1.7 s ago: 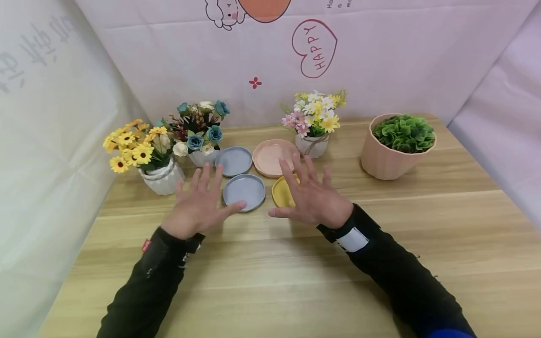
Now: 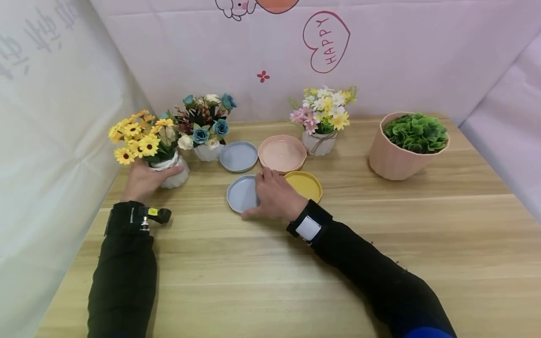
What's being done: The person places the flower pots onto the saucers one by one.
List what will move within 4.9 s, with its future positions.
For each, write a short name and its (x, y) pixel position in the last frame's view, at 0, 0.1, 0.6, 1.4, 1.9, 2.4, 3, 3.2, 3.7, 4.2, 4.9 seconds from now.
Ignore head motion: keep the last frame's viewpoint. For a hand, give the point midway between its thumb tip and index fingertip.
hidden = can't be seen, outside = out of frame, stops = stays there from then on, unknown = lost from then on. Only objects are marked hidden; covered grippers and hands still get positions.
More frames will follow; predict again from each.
white pot of yellow sunflowers: (154, 152) (154, 152) (154, 154) (153, 159) (155, 163) (160, 167) (166, 172) (169, 173) (175, 175) (190, 178) (200, 177)
blue saucer: (248, 195) (248, 195) (248, 203) (250, 209) (251, 209) (251, 210) (251, 211) (251, 210) (252, 213) (253, 220) (254, 221)
right hand: (255, 198) (256, 199) (256, 207) (258, 213) (259, 213) (259, 214) (260, 214) (260, 215) (260, 215) (262, 221) (263, 223)

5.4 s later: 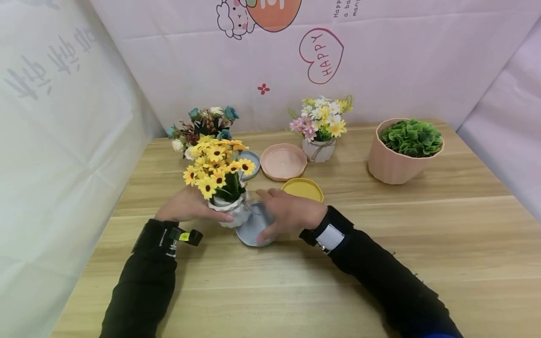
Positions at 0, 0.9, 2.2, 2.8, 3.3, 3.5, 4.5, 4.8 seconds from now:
white pot of yellow sunflowers: (222, 183) (251, 193) (252, 197) (250, 197) (235, 197) (230, 196) (194, 195) (181, 194)
blue saucer: (257, 225) (259, 229) (259, 229) (257, 229) (243, 228) (238, 227) (206, 223) (193, 222)
yellow saucer: (303, 193) (303, 193) (303, 193) (303, 193) (301, 197) (300, 197) (291, 202) (290, 203)
left hand: (233, 196) (265, 201) (267, 213) (260, 208) (231, 230) (222, 229) (192, 214) (178, 213)
right hand: (262, 213) (263, 211) (264, 208) (286, 193) (304, 196) (304, 198) (294, 203) (292, 204)

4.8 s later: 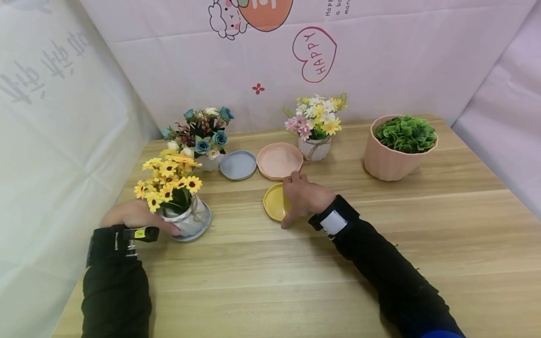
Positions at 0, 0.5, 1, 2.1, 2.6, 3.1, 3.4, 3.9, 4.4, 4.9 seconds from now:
white pot of yellow sunflowers: (178, 195) (157, 190) (152, 181) (144, 175) stops
white pot of blue roses: (203, 137) (203, 137) (203, 137) (203, 137) (200, 137) (201, 140) (200, 140) (198, 146) (195, 154) (195, 162)
blue saucer: (190, 223) (174, 215) (169, 204) hidden hidden hidden hidden hidden hidden hidden
yellow saucer: (284, 202) (278, 204) (271, 208) (272, 209) (277, 208) (282, 205) stops
left hand: (175, 214) (160, 210) (162, 190) (202, 177) (214, 143) (207, 147) (208, 149) (205, 153) (204, 162) (202, 172)
right hand: (288, 203) (283, 207) (277, 210) stops

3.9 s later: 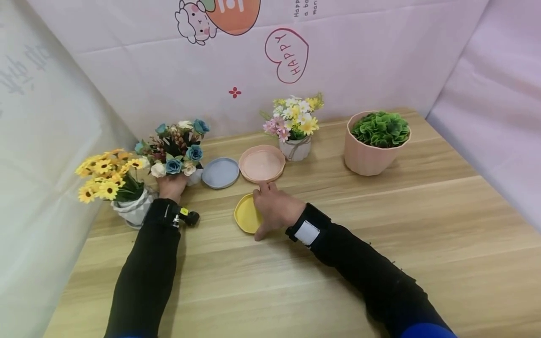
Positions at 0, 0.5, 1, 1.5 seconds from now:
white pot of blue roses: (176, 154) (174, 162) (174, 171) (177, 183)
left hand: (185, 160) (184, 170) (183, 179) (185, 197)

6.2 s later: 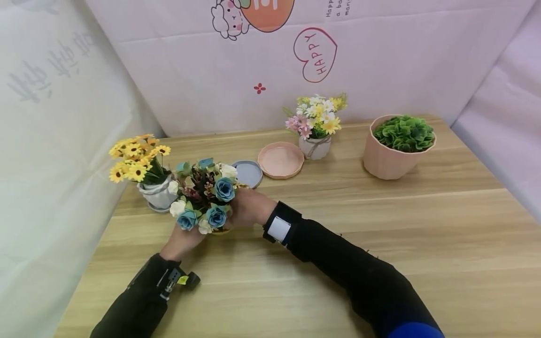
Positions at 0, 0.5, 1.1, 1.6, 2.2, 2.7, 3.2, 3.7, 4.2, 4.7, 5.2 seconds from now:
white pot of blue roses: (205, 197) (199, 188) (200, 178) (196, 172) (195, 163) (197, 157) (204, 149) stops
blue saucer: (244, 175) (244, 175) (244, 175) (243, 170) (245, 186) (249, 205) (254, 216) (259, 222) (266, 226) stops
yellow saucer: (218, 228) (213, 218) (212, 205) (210, 194) (209, 184) (211, 178) (215, 171) stops
right hand: (229, 214) (220, 200) (234, 180) (246, 171) (253, 190) (259, 208) (264, 219) (269, 225) (274, 228) (317, 171) (316, 129)

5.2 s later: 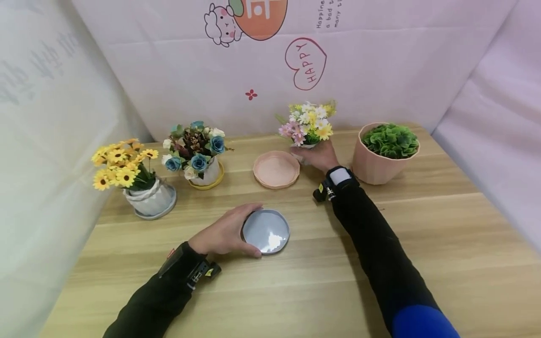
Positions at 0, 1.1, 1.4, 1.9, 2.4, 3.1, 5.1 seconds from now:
white pot of pink, white and yellow daisies: (308, 132) (311, 140) (313, 144) (315, 148) (317, 155) (317, 166) hidden
right hand: (307, 135) (310, 142) (310, 146) (310, 150) (309, 154) (316, 169) unknown

